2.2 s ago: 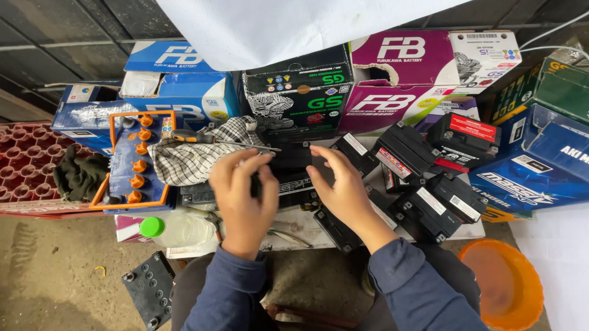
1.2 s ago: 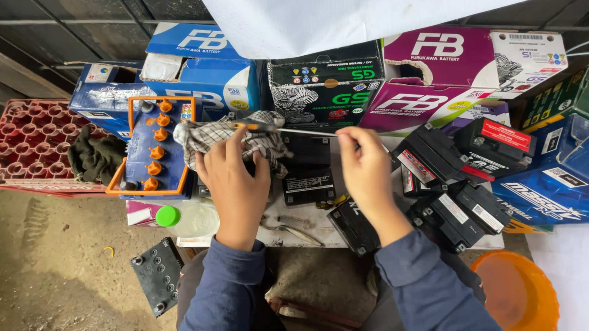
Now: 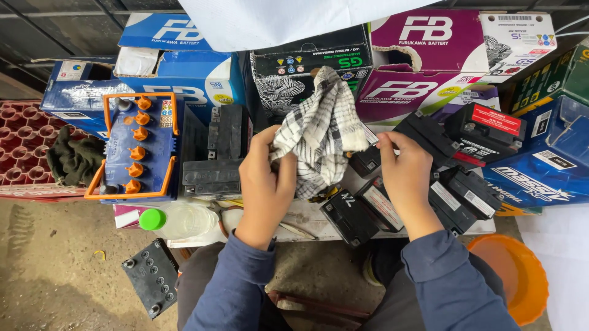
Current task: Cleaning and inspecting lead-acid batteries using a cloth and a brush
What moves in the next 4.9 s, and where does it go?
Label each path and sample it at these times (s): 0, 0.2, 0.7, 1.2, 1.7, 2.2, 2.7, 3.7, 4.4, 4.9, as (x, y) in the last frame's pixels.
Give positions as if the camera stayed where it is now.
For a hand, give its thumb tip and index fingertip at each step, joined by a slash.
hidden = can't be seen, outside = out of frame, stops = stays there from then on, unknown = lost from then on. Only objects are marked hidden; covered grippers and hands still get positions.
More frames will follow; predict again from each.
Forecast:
checkered cloth: (318, 133) (317, 144) (314, 145) (309, 137) (352, 162) (332, 150) (323, 164) (341, 156) (329, 179) (297, 145)
screwdriver with black and orange handle: (354, 147) (357, 150) (354, 151) (364, 172) stops
left hand: (282, 148)/(282, 131) (292, 141)/(297, 128) (291, 129)/(304, 130) (313, 140)/(300, 125) (341, 184)/(328, 158) (307, 229)/(299, 208) (297, 219)/(281, 185) (302, 215)/(289, 185) (295, 211)/(287, 181) (301, 209)/(291, 178)
right hand: (381, 136)/(379, 138) (389, 136)/(382, 137) (380, 149)/(376, 147) (371, 153)/(369, 146) (372, 154)/(371, 135) (354, 146)/(361, 123) (332, 160)/(333, 150) (359, 140)/(357, 128) (343, 162)/(341, 155) (309, 152)/(307, 139)

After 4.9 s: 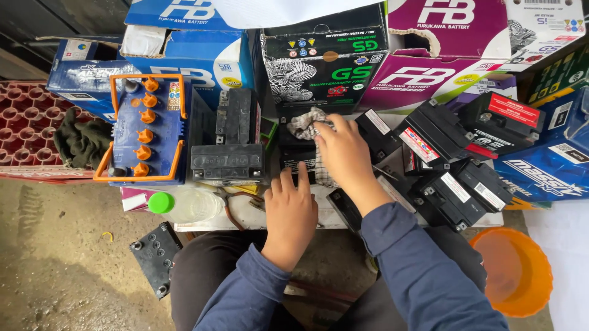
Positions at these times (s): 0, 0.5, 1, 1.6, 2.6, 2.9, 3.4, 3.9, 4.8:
checkered cloth: (311, 131) (320, 143) (316, 150) (313, 152) (349, 204) (299, 220) (298, 219) (345, 221) (324, 199)
screwdriver with black and orange handle: (377, 161) (377, 161) (377, 161) (356, 152) (392, 133) (386, 165) (395, 174) (367, 150) (318, 149)
left hand: (310, 197)/(300, 165) (340, 179)/(329, 130) (322, 166)/(294, 114) (318, 173)/(300, 129) (343, 193)/(358, 181) (370, 234)/(370, 191) (362, 235)/(369, 192) (372, 182)/(361, 163) (324, 166)/(325, 171)
right hand: (319, 140)/(318, 126) (335, 158)/(325, 148) (422, 149)/(447, 105) (367, 171)/(369, 161) (381, 175)/(391, 166) (386, 201)/(404, 184) (388, 205)/(412, 194) (374, 183)/(369, 174) (363, 170)/(366, 169)

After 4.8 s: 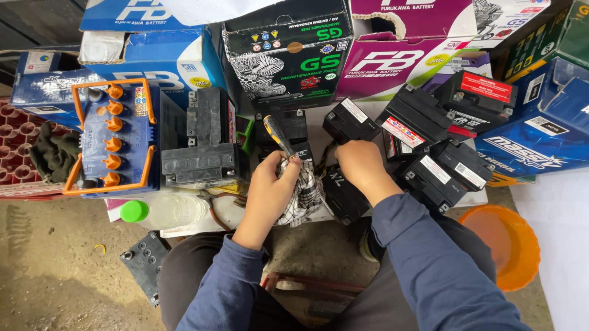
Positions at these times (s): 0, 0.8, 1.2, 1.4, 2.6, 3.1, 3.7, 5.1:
yellow and black pliers: (325, 163) (358, 105) (349, 122) (346, 124) (358, 121) stops
small black battery marked 7L: (344, 197) (344, 197) (344, 197) (344, 197) (332, 191) (332, 190) (329, 189) (330, 157)
right hand: (342, 160)/(346, 159) (357, 126)/(364, 115) (350, 144)/(357, 137) (347, 145)/(355, 141) (324, 206)/(328, 166) (328, 214)/(335, 163) (332, 217)/(330, 171) (367, 203)/(383, 158)

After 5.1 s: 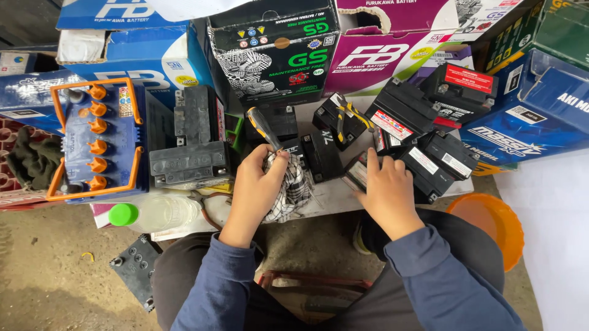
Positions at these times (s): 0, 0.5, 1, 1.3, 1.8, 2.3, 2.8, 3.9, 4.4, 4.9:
checkered cloth: (290, 188) (295, 187) (292, 187) (293, 184) (292, 184) (294, 184) (293, 187) (306, 201) (300, 164) (295, 152)
screwdriver with black and orange handle: (270, 135) (274, 134) (272, 133) (271, 129) (270, 128) (271, 131) (274, 133) (323, 132) (354, 152) (356, 169)
small black battery with red-bordered white label: (362, 175) (358, 176) (358, 181) (354, 194) (334, 193) (324, 199) (325, 200) hidden (326, 193) (326, 193)
left hand: (283, 154)/(285, 159) (288, 153)/(291, 157) (286, 152)/(290, 156) (286, 150)/(290, 155) (285, 148)/(290, 154) (286, 150)/(289, 156) (285, 154)/(290, 159) (321, 176)/(315, 164) (293, 161)/(284, 125) (277, 151)/(272, 114)
right hand: (358, 197)/(372, 152) (342, 185)/(374, 157) (349, 198)/(377, 162) (360, 217)/(358, 179) (342, 216)/(337, 169) (329, 211)/(326, 161) (332, 212)/(328, 158) (310, 146)/(301, 139) (349, 163)/(352, 149) (358, 176)/(360, 165)

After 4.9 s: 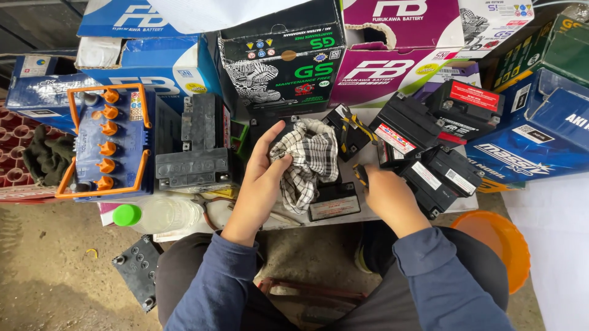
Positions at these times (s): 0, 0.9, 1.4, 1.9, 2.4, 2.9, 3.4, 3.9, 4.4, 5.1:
checkered cloth: (306, 161) (331, 165) (324, 148) (205, 160) (355, 122) (342, 135) (345, 135) (352, 131) (349, 132) (344, 133)
screwdriver with black and orange handle: (364, 180) hidden hidden (362, 194) stops
left hand: (288, 158)/(285, 122) (292, 175)/(301, 131) (255, 203)/(227, 175) (241, 189)/(174, 172) (272, 197)/(247, 166) (312, 148)/(283, 132) (313, 149)/(285, 129) (309, 149)/(289, 129) (297, 142)/(288, 119) (295, 140)/(290, 127)
right hand: (366, 187)/(369, 176) (344, 150)/(357, 139) (329, 168)/(339, 132) (244, 170)/(215, 158) (373, 139)/(366, 100) (360, 149)/(351, 116) (358, 148)/(351, 115) (361, 144)/(361, 108) (357, 145)/(358, 109) (356, 148)/(354, 113)

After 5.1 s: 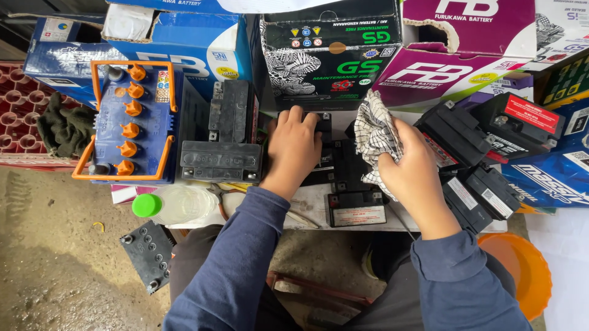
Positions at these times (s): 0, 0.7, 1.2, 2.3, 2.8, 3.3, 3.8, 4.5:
checkered cloth: (375, 138) (381, 130) (383, 129) (383, 119) stops
left hand: (318, 138)/(314, 123) (311, 122)/(307, 115) (301, 117)/(303, 102) (296, 127)/(308, 101) stops
right hand: (386, 156)/(388, 117) (398, 154)/(391, 116) (387, 154)/(390, 120) (335, 140)/(331, 129) (332, 138)/(330, 127) (332, 142)/(331, 128) (331, 136)/(329, 128) (326, 137)/(331, 133)

